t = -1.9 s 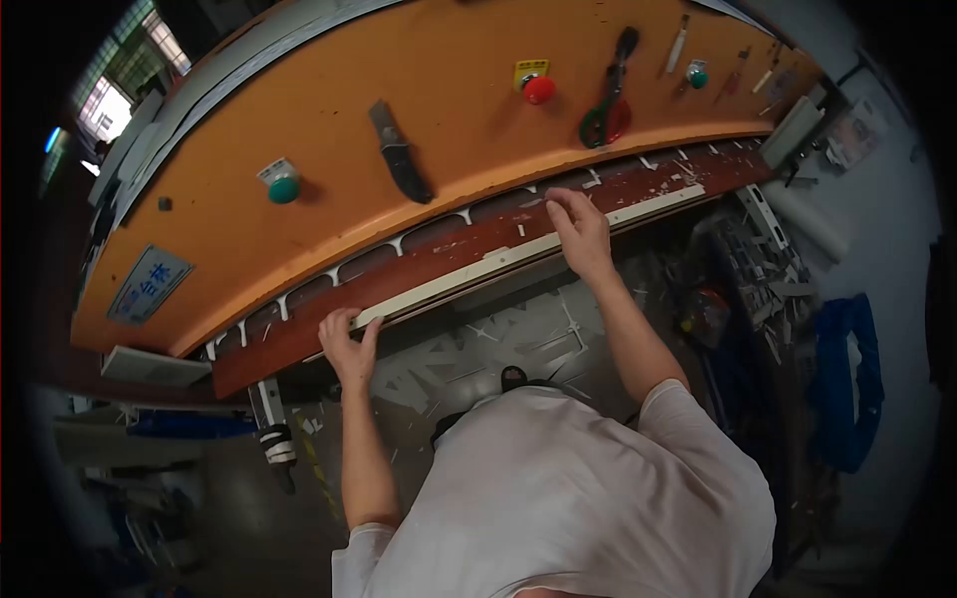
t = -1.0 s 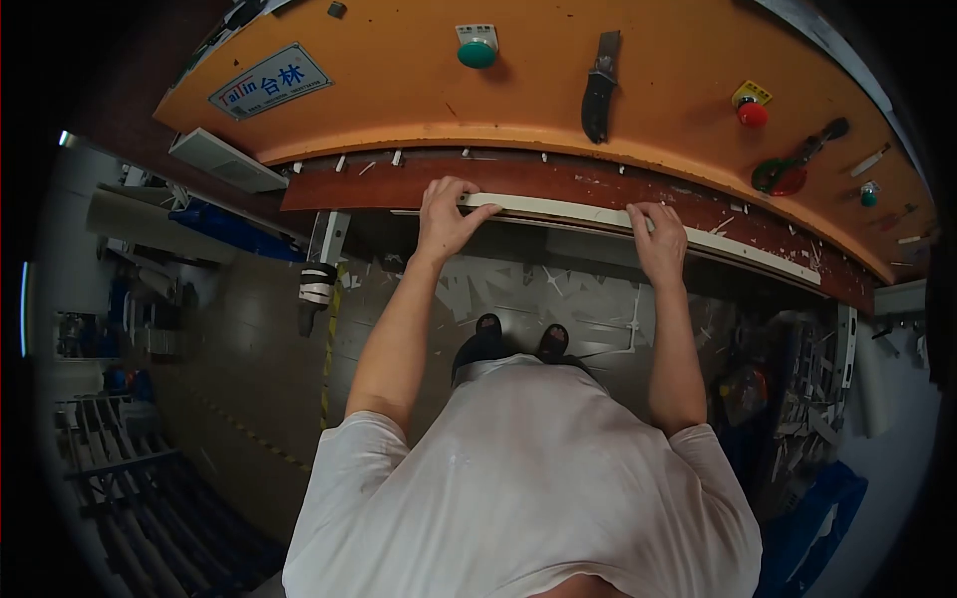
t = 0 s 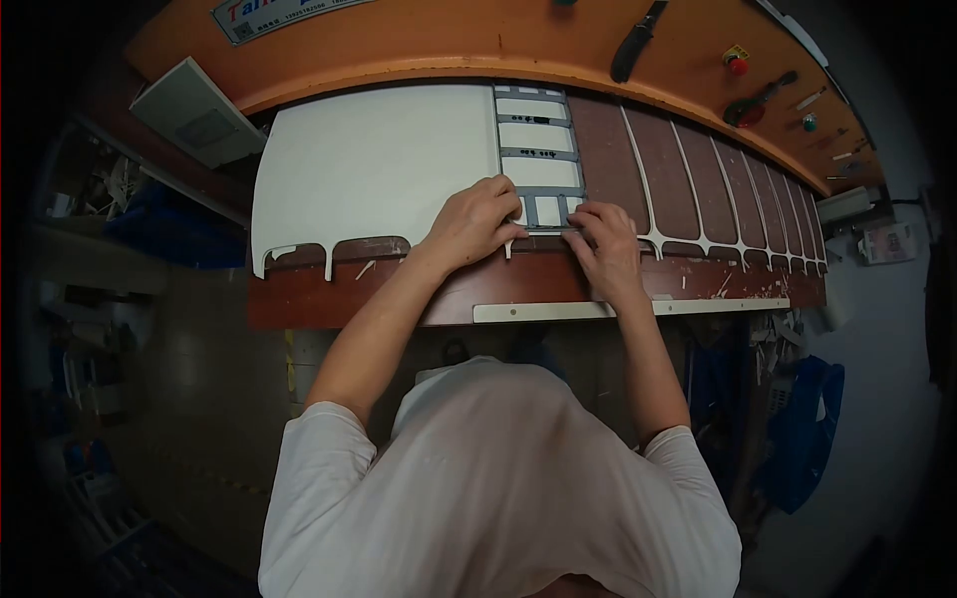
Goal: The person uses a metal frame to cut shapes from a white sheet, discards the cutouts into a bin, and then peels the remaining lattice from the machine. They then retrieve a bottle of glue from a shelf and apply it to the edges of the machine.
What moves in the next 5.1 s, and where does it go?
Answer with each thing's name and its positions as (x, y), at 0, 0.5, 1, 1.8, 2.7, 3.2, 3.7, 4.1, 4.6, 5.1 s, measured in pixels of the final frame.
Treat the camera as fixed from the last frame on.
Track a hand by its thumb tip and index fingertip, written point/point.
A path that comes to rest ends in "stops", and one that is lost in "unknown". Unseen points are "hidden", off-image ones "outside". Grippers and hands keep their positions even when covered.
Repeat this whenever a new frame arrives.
gray metal cutting frame: (537, 152) (543, 136) (534, 128) (631, 157) (578, 163) (578, 149) stops
white rounded cutout: (538, 167) (542, 126) (533, 124) (597, 165) (501, 200) (482, 218) (778, 324) (853, 437) hidden hidden
red-brown sliding cutting board: (583, 217) (588, 149) stops
left hand: (520, 232)/(510, 215) (526, 231)/(511, 213) (466, 126)/(462, 122) (480, 133)/(470, 128) (497, 215)/(502, 203) (434, 222)/(459, 192) (729, 315)/(724, 292) (718, 353)/(717, 335) (708, 375)/(717, 359) (534, 364)/(534, 341)
right hand: (573, 234)/(579, 220) (573, 225)/(591, 216) (475, 157)/(500, 137) (635, 146)/(631, 153) (581, 142)/(572, 143) (570, 235)/(561, 196) (778, 371)/(786, 356) (842, 448)/(848, 450) (696, 387)/(696, 383) (693, 333)/(689, 322)

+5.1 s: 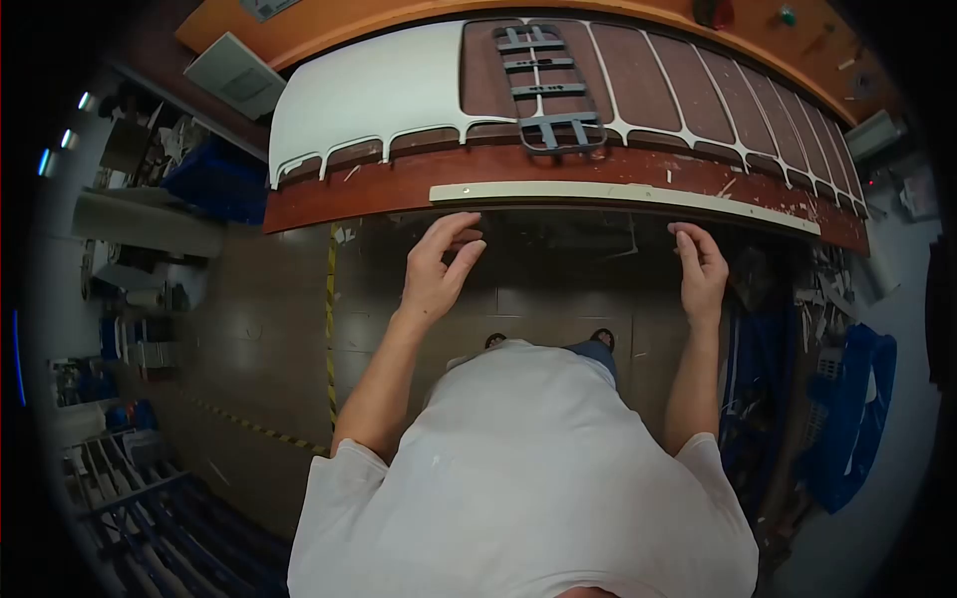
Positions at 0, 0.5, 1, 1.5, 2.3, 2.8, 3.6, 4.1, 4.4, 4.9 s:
gray metal cutting frame: (544, 84) (544, 84) (543, 84) (437, 74) (436, 78) (438, 82) (427, 88) (425, 92) stops
large white sheet with cut holes: (576, 82) (576, 82) (564, 87) (557, 95) (545, 91) stops
left hand: (478, 246)/(475, 218) (347, 139)/(339, 121) (372, 72)/(367, 56) (371, 90)/(374, 77) (380, 101)/(378, 72) (400, 139)/(393, 95) (401, 140)/(397, 97) unknown
right hand: (680, 237)/(675, 226) (560, 90)/(559, 61) (551, 84)/(552, 73) (418, 69)/(424, 60) (417, 69)/(423, 54) (446, 76)/(452, 58) stops

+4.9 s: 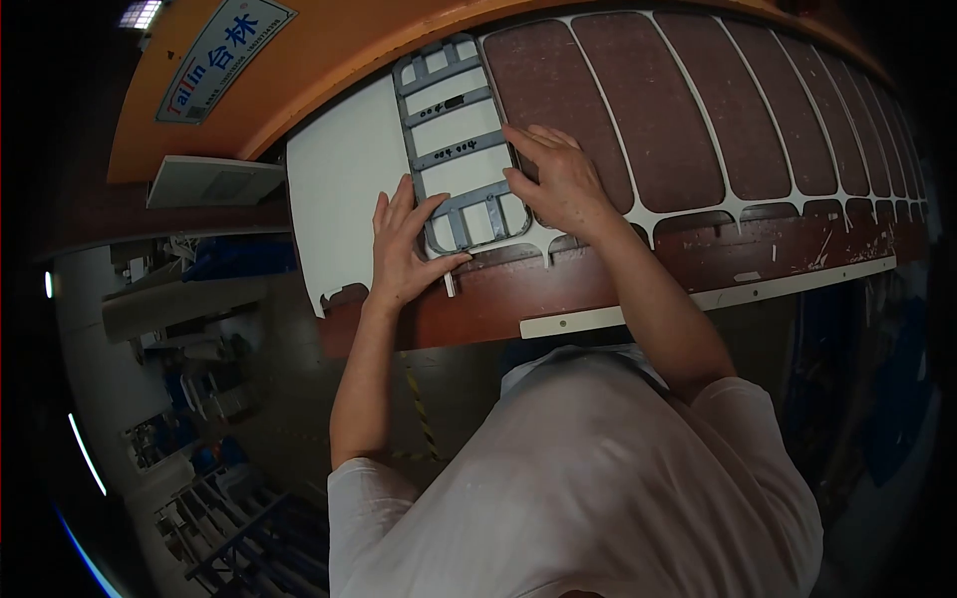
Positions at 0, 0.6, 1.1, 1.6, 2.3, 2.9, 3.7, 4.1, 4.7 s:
gray metal cutting frame: (456, 141) (462, 121) (458, 114) (478, 110) (478, 110) (478, 110) (478, 110) (478, 110) (546, 144)
red-brown sliding cutting board: (613, 161) (613, 161) (616, 190) (623, 205) (640, 245) (685, 241) (631, 241) (650, 264) (631, 293)
left hand: (466, 258)/(443, 196) (465, 255)/(442, 198) (470, 264)/(443, 202) (462, 285)/(416, 228) (576, 360)/(563, 342) (590, 346)/(571, 335) (584, 355)/(563, 333) (586, 385)/(567, 355) (444, 385)/(428, 367)
right hand: (513, 170)/(510, 129) (621, 260)/(634, 238) (647, 280)/(648, 282) (643, 287)/(643, 289) (616, 337)/(622, 336) (890, 345)/(907, 331) (689, 347)/(703, 319) (666, 365)/(673, 345) (690, 382)/(690, 377)

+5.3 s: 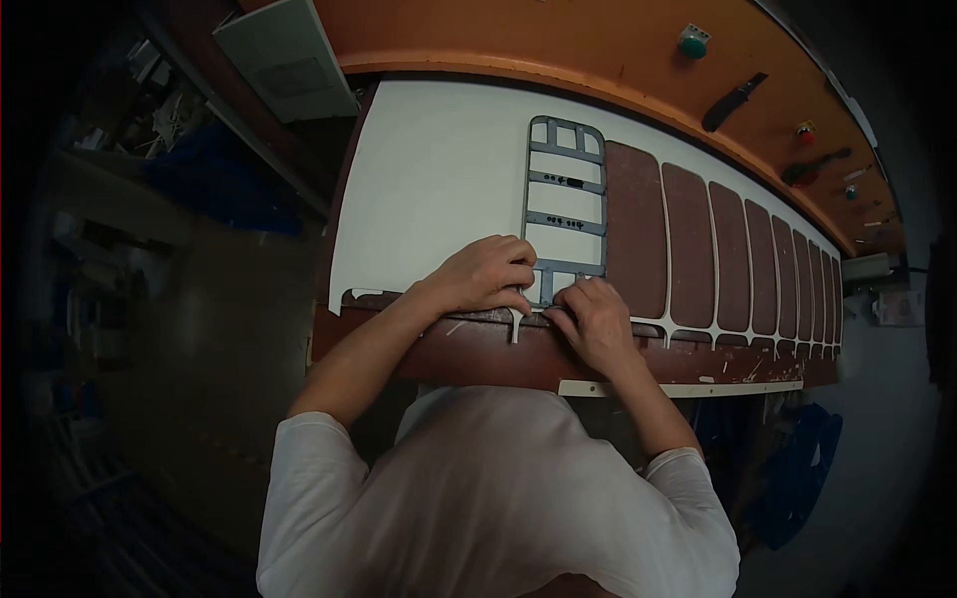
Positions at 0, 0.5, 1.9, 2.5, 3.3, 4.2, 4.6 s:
gray metal cutting frame: (565, 209) (559, 201) (490, 187) (479, 188) (467, 193) (473, 195) (477, 199)
stack of white rounded cutouts: (565, 203) (564, 208) (474, 193) stops
red-brown sliding cutting board: (650, 269) (650, 269) (650, 269) (650, 269) (650, 269) (650, 269) (596, 291)
left hand: (526, 313)/(516, 286) (497, 219)/(495, 191) (409, 194)/(412, 171) (449, 302)/(442, 240) stops
right hand: (553, 316)/(565, 305) (533, 257)/(560, 231) (425, 201)/(447, 192) (515, 231)/(526, 206) (517, 234)/(530, 204) (523, 242)/(536, 221) (615, 349)/(617, 348)

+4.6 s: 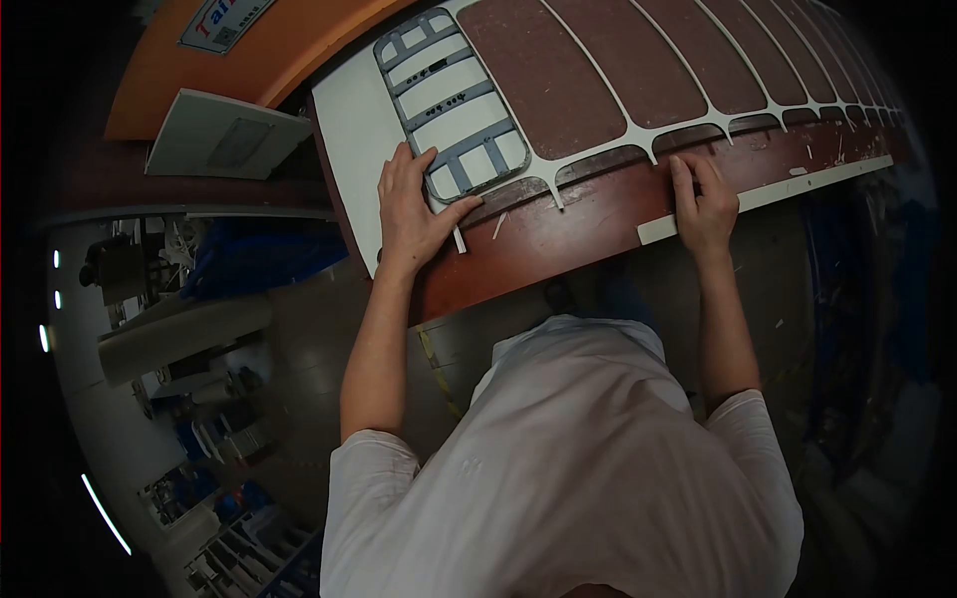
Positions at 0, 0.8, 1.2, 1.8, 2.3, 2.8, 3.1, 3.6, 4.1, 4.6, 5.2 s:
gray metal cutting frame: (446, 99) (459, 141) (459, 141) (459, 141) (459, 141) (459, 141) (459, 141) (459, 141) (482, 170) (497, 165) (499, 149)
stack of white rounded cutouts: (443, 90) (466, 151) (466, 151) (466, 151) (466, 151) (466, 151) (466, 151) (466, 151) (466, 151) (474, 162) (476, 117)
red-brown sliding cutting board: (625, 117) (646, 122) (695, 152) (710, 159) (751, 152) (706, 152) (703, 148) (724, 199) (671, 181) stops
left hand: (473, 203)/(429, 150) (619, 295)/(607, 255) (683, 271)/(673, 236) (695, 258)/(676, 235) (695, 242)/(677, 223) (694, 247)/(674, 227) (697, 255)/(675, 232) (704, 337)/(691, 307) (550, 340)/(530, 301) (395, 213)/(398, 194) (447, 231)/(453, 210)
right hand: (676, 161)/(680, 161) (676, 166)/(678, 171) (690, 223)/(690, 216) (782, 242)/(773, 231) unknown

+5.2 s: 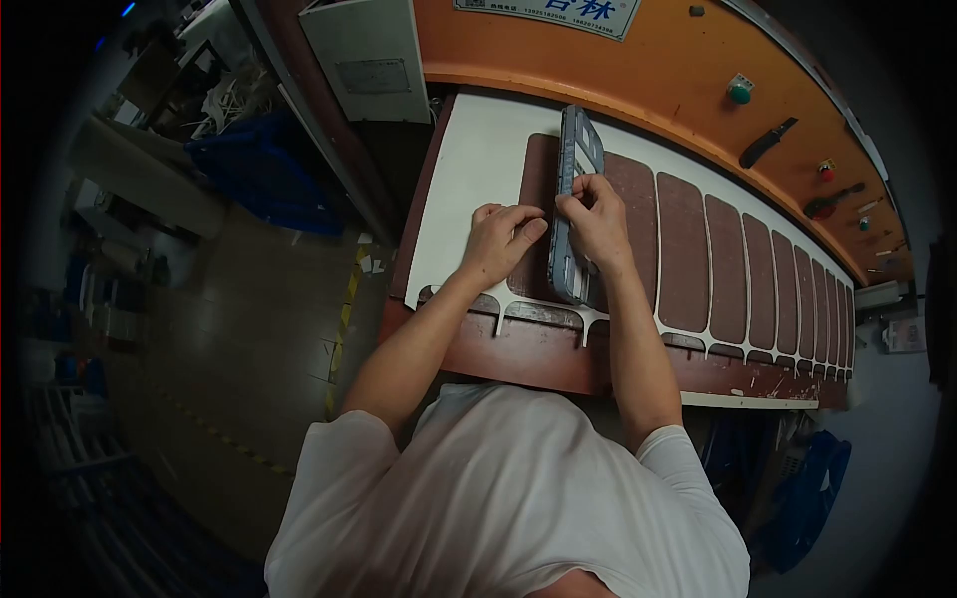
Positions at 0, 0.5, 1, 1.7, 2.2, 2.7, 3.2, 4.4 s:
gray metal cutting frame: (574, 200) (579, 202) (599, 207) (602, 211) (622, 223) (564, 222) stops
stack of white rounded cutouts: (583, 172) (583, 172) (588, 203) (590, 205) (559, 239) (435, 254) (507, 254) (832, 528)
left hand: (543, 224)/(538, 216) (569, 210)/(564, 212) (610, 214)/(599, 208) (611, 220)/(605, 216) (558, 230)/(572, 232) (392, 255)/(410, 234) (479, 269)/(495, 240) (722, 394)/(729, 371)
right hand: (563, 198)/(574, 196) (569, 201)/(573, 200) (600, 198)/(589, 199) (608, 195)/(596, 201) (632, 204)/(621, 227) (556, 204)/(552, 216) (546, 318)/(546, 282) (828, 543)/(827, 550)

